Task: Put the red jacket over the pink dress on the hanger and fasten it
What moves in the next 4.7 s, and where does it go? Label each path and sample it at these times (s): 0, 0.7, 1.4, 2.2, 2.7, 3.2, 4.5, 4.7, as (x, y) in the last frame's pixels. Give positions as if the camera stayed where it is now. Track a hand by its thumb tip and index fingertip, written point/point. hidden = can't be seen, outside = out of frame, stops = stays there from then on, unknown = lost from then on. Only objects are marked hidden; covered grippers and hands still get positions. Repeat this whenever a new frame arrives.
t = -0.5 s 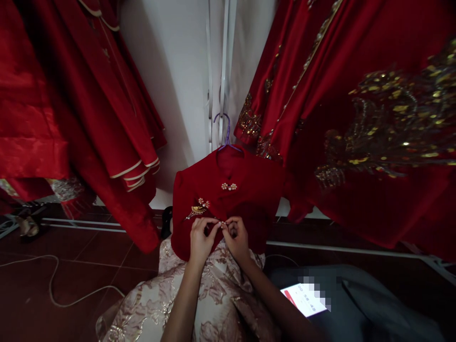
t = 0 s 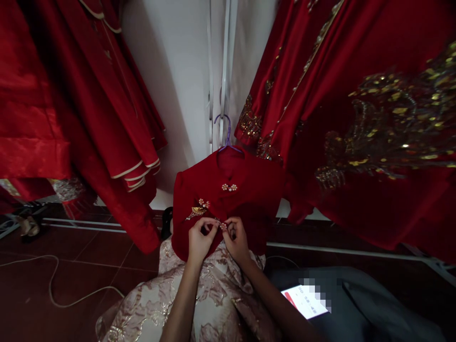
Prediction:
red jacket with pearl clasps: (227, 201) (228, 202) (234, 201) (240, 198) (242, 198) (237, 169) (188, 217) (188, 217)
pink brocade dress: (214, 290) (214, 290) (214, 290) (214, 290) (214, 290) (214, 290) (218, 259) (218, 258)
left hand: (215, 223)/(214, 221) (205, 205)/(204, 202) (231, 192)/(231, 188) (228, 187)/(237, 187) (228, 183)/(228, 180) (184, 175)/(183, 164) (191, 171)/(192, 172) (181, 173)/(183, 178)
right hand: (225, 229)/(226, 224) (226, 229)/(225, 224) (226, 228)/(225, 225) (235, 220)/(237, 218) (230, 160)/(235, 160) (253, 173)/(265, 175) (287, 167)/(283, 168) (294, 171)/(290, 173)

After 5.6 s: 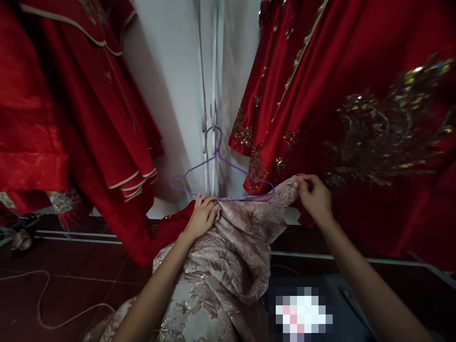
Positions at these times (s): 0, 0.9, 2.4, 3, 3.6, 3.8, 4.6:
left hand: (217, 209)/(221, 209) (182, 201)/(183, 203) (189, 180)/(191, 180) (178, 188)/(181, 188) (181, 180)/(182, 181) (172, 195)/(175, 195) (183, 217)/(183, 208)
right hand: (301, 181)/(297, 179) (266, 171)/(266, 173) (263, 171)/(264, 175) (265, 170)/(266, 173) (263, 170)/(267, 175) stops

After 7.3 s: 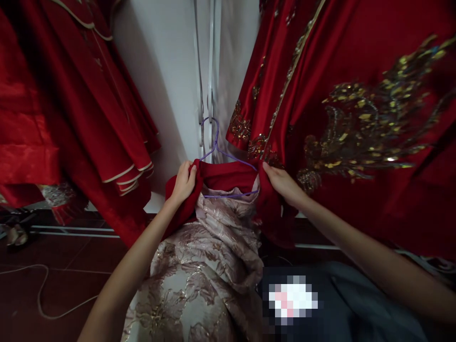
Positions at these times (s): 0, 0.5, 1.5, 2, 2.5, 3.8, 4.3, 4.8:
red jacket with pearl clasps: (221, 177) (222, 173) (220, 191) (219, 192) (218, 192) (220, 192) (221, 196) (222, 198)
left hand: (196, 168)/(196, 173) (186, 182)/(183, 179) (216, 207)/(212, 203) (215, 206)/(217, 202) (215, 202)/(217, 202) (199, 212)/(198, 212) (235, 227)/(236, 216) (196, 214)/(195, 207)
right hand: (264, 162)/(257, 176) (244, 185)/(247, 184) (223, 207)/(221, 197) (220, 200)/(221, 196) (219, 201)/(220, 192) (243, 223)/(242, 210) (217, 201)/(213, 197) (209, 212)/(202, 209)

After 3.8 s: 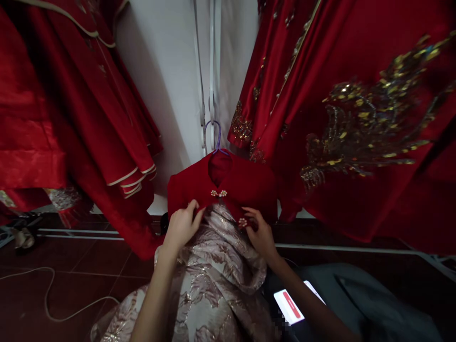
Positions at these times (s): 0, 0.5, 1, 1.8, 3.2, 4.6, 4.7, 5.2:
red jacket with pearl clasps: (222, 193) (224, 196) (224, 199) (224, 200) (223, 202) stops
left hand: (202, 212)/(201, 213) (239, 227)/(239, 217) (199, 215)/(198, 208) (201, 214)/(199, 209) (213, 230)/(211, 225) stops
right hand: (246, 223)/(244, 210) (219, 202)/(216, 197) (212, 212)/(205, 210) (208, 210)/(204, 205) (217, 223)/(218, 220) (223, 231)/(223, 223) (223, 230)/(221, 222) (222, 230)/(221, 227)

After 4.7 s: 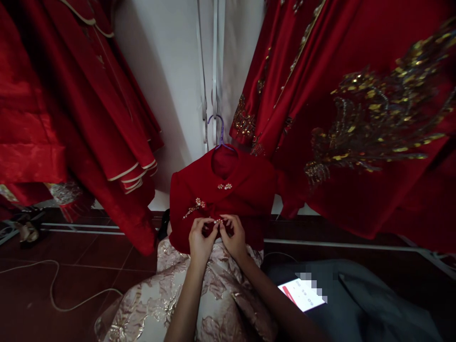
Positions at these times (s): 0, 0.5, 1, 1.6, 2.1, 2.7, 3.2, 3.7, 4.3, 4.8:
red jacket with pearl clasps: (224, 199) (223, 201) (224, 201) (226, 200) (226, 200) (231, 199) (233, 198) (230, 195) (228, 167) (220, 176)
left hand: (217, 227)/(215, 222) (217, 226)/(214, 224) (217, 226)/(214, 227) (199, 204)/(201, 202) (204, 204)/(204, 203) (230, 190)/(227, 185) (229, 185)/(229, 185) (223, 183)/(218, 181) (182, 170)/(174, 162) (175, 189)/(176, 189)
right hand: (224, 226)/(222, 218) (223, 226)/(222, 223) (223, 224)/(220, 221) (225, 226)/(222, 223) (224, 225)/(221, 222) (225, 225)/(222, 223) (225, 225)/(222, 223) (237, 197)/(234, 195) (246, 172)/(261, 168) (261, 171)/(275, 179)

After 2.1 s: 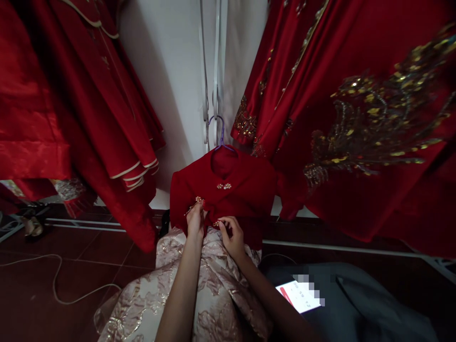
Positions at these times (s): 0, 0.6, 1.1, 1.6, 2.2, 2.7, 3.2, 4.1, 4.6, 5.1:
red jacket with pearl clasps: (224, 199) (227, 199) (229, 198) (225, 195) (225, 168) (217, 176) (176, 212) stops
pink brocade dress: (212, 283) (212, 283) (212, 283) (212, 283) (212, 283) (212, 283) (213, 255) stops
left hand: (203, 203)/(203, 203) (229, 191)/(226, 185) (228, 186)/(228, 185) (222, 183)/(217, 181) (182, 170)/(174, 161) (175, 188)/(176, 188) (194, 168)/(195, 174) (224, 195)/(225, 198) stops
right hand: (222, 225)/(219, 222) (223, 225)/(220, 222) (223, 225)/(220, 222) (235, 197)/(232, 195) (245, 172)/(260, 169) (260, 173)/(273, 181) (265, 166)/(263, 166) (281, 168)/(279, 167) (292, 166)/(288, 164) (294, 162)/(293, 161)

